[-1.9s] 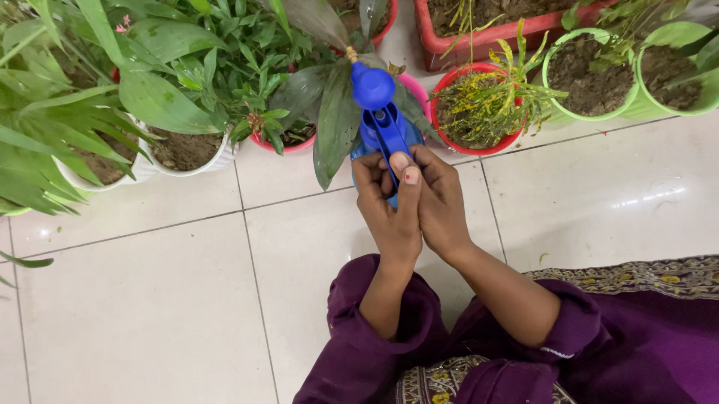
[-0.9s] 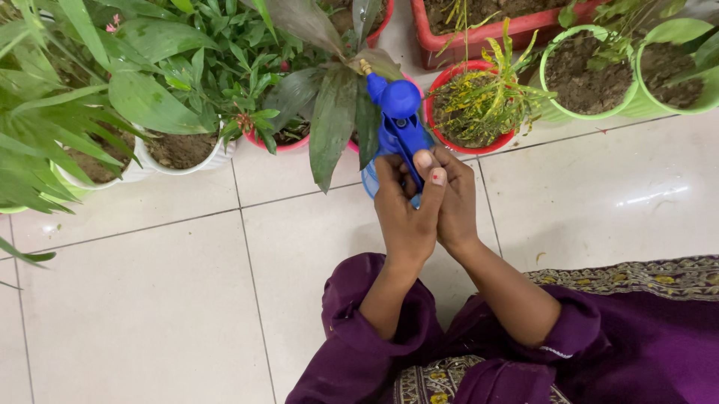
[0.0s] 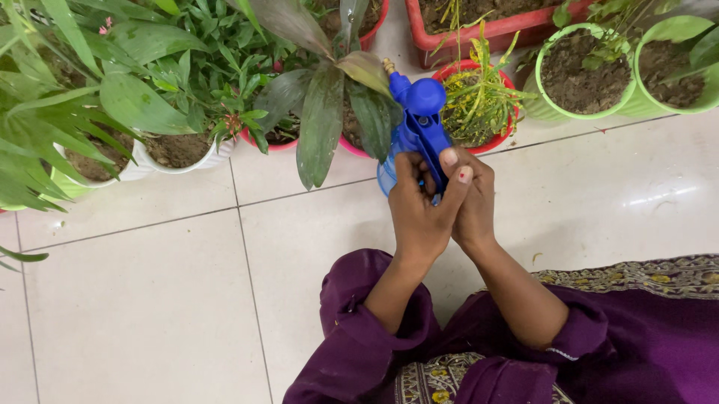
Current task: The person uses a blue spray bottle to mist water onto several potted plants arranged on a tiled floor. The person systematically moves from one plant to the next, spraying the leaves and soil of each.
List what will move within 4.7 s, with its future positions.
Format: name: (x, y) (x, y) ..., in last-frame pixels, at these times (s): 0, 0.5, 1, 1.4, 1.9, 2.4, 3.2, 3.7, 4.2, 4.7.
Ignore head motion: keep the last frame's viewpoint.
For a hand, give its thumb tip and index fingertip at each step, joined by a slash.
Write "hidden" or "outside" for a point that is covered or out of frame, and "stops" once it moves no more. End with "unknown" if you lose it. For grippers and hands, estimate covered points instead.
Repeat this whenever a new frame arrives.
blue pump spray bottle: (419, 135) (368, 140) (274, 128) (215, 122) (223, 129) (201, 138) (253, 93) (251, 106) (254, 111) (251, 119)
left hand: (465, 171)/(432, 169) (404, 172)/(384, 175) (307, 160)/(296, 166) (249, 146)/(244, 157) (266, 156)/(251, 168) (231, 167)/(231, 175) (299, 116)/(278, 133) (294, 123)/(279, 136) (290, 127)/(281, 144) (285, 141)/(276, 151)
right hand: (448, 154)/(434, 172) (391, 164)/(388, 184) (294, 158)/(295, 173) (239, 132)/(246, 156) (252, 141)/(246, 169) (220, 161)/(238, 180) (286, 96)/(280, 124) (281, 106)/(274, 135) (276, 115)/(281, 141) (272, 135)/(273, 154)

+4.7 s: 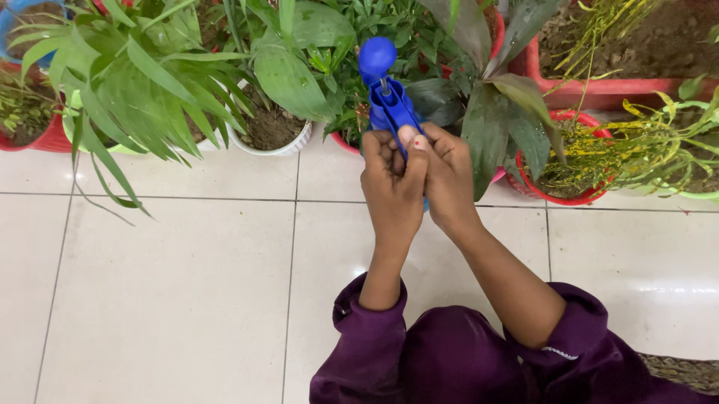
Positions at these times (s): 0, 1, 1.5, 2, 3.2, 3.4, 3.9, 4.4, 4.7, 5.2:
blue pump spray bottle: (391, 111) (401, 114) (399, 116) (375, 123) (391, 136) (406, 133) (398, 136) (404, 141) (422, 141) (479, 141)
left hand: (418, 140)/(401, 147) (428, 153)/(410, 151) (428, 154)/(407, 153) (400, 155)/(384, 158) (421, 170)/(398, 172) (438, 163)/(418, 165) (427, 168)/(404, 171) (437, 174)/(412, 180) (461, 176)/(433, 176) (546, 173)/(501, 167)
right hand: (409, 132)/(399, 149) (416, 148)/(402, 156) (413, 148)/(407, 164) (390, 152)/(386, 171) (409, 153)/(401, 181) (422, 148)/(418, 178) (409, 159)/(402, 184) (417, 164)/(408, 185) (443, 158)/(428, 183) (518, 151)/(490, 174)

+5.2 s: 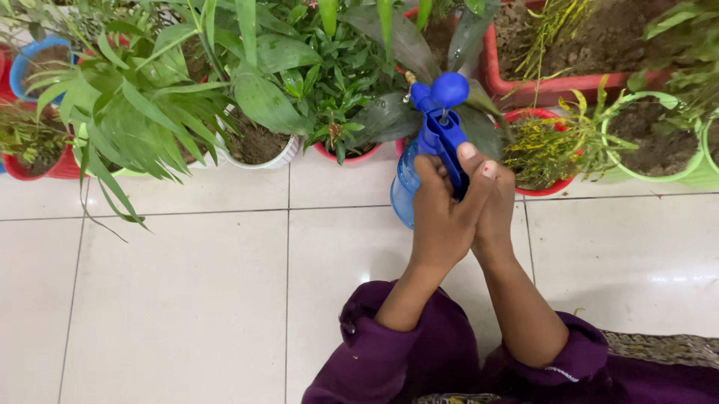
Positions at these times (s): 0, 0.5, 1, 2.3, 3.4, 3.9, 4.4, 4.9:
blue pump spray bottle: (433, 141) (469, 144) (488, 144) (481, 148) (478, 161) (476, 160) stops
left hand: (489, 166)/(454, 164) (526, 169)/(491, 170) (542, 171)/(508, 170) (538, 184)/(501, 176) (528, 181)/(499, 176) (529, 181)/(498, 174) (523, 178)/(493, 174) (525, 177)/(492, 176)
right hand: (469, 148)/(448, 171) (503, 148)/(482, 167) (520, 154)/(502, 172) (513, 163)/(499, 185) (506, 170)/(494, 192) (510, 168)/(492, 189) (506, 163)/(487, 185) (504, 160)/(490, 186)

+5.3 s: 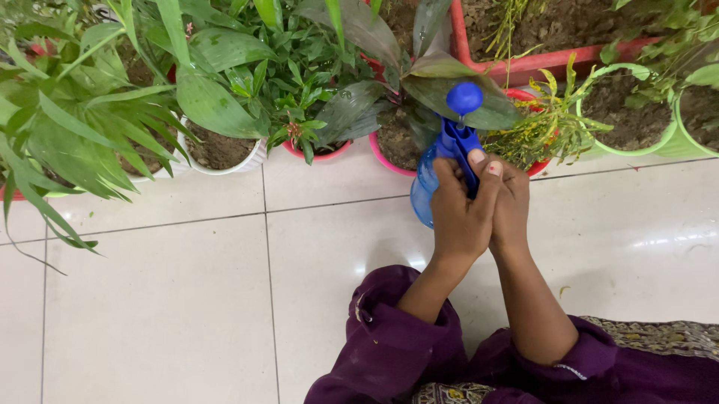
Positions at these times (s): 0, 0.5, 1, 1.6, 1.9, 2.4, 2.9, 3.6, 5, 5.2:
blue pump spray bottle: (451, 150) (446, 153) (443, 152) (437, 149) (433, 145) (435, 147) (446, 143) (444, 144) (637, 121) (617, 142)
left hand: (496, 166)/(470, 167) (496, 166)/(465, 168) (488, 166)/(462, 170) (490, 170)/(458, 166) (491, 171)/(456, 167) (492, 174)/(459, 166) (504, 174)/(469, 166) (501, 172)/(468, 170) outside/(653, 166) (707, 185)/(641, 175)
right hand: (477, 157)/(468, 179) (474, 155)/(464, 180) (467, 156)/(464, 184) (467, 159)/(453, 179) (465, 159)/(452, 178) (472, 157)/(453, 175) (486, 153)/(464, 173) (480, 153)/(464, 175) (696, 147)/(649, 158) (655, 162)/(631, 185)

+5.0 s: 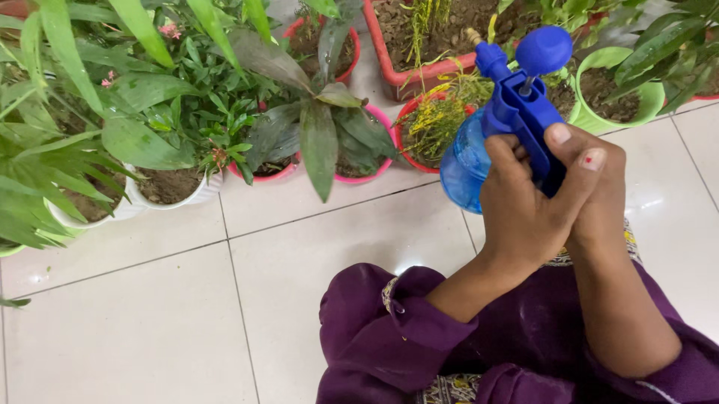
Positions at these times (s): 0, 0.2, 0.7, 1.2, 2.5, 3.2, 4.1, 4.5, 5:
blue pump spray bottle: (508, 118) (504, 137) (496, 150) (497, 148) (495, 140) (492, 142) (488, 137) (496, 133) (496, 135)
left hand: (593, 158)/(530, 155) (575, 165)/(530, 162) (555, 181)/(521, 172) (550, 170)/(514, 171) (566, 179)/(518, 166) (553, 171)/(514, 169) (548, 170)/(505, 165) (553, 169)/(509, 164) (557, 171)/(512, 163)
right hand: (558, 134)/(529, 148) (538, 149)/(527, 171) (521, 164)/(512, 182) (523, 155)/(510, 180) (535, 155)/(509, 175) (525, 151)/(503, 170) (519, 152)/(500, 169) (529, 150)/(503, 165) (529, 151)/(505, 165)

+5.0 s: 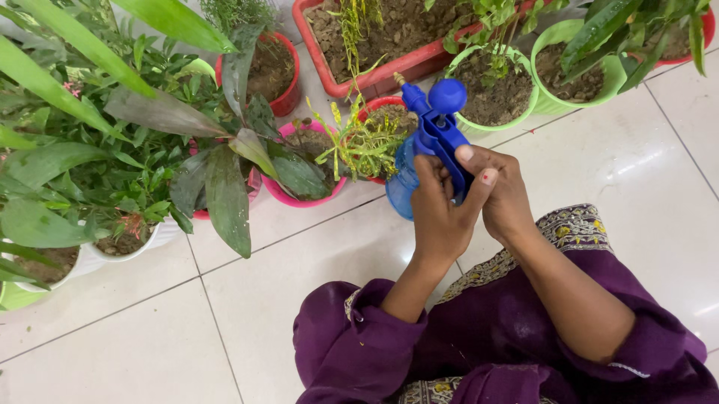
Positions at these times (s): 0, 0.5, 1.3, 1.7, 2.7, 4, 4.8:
blue pump spray bottle: (430, 139) (427, 143) (422, 155) (421, 159) (436, 151) (542, 69) (533, 68)
left hand: (490, 172)/(450, 167) (486, 169)/(447, 170) (488, 183)/(447, 173) (491, 187)/(448, 174) (497, 172)/(458, 174) (557, 117)/(536, 98) (559, 114)/(529, 98)
right hand: (465, 152)/(448, 167) (460, 155)/(445, 172) (460, 159)/(449, 185) (457, 164)/(452, 188) (465, 150)/(457, 174) (553, 92)/(526, 107) (548, 86)/(525, 110)

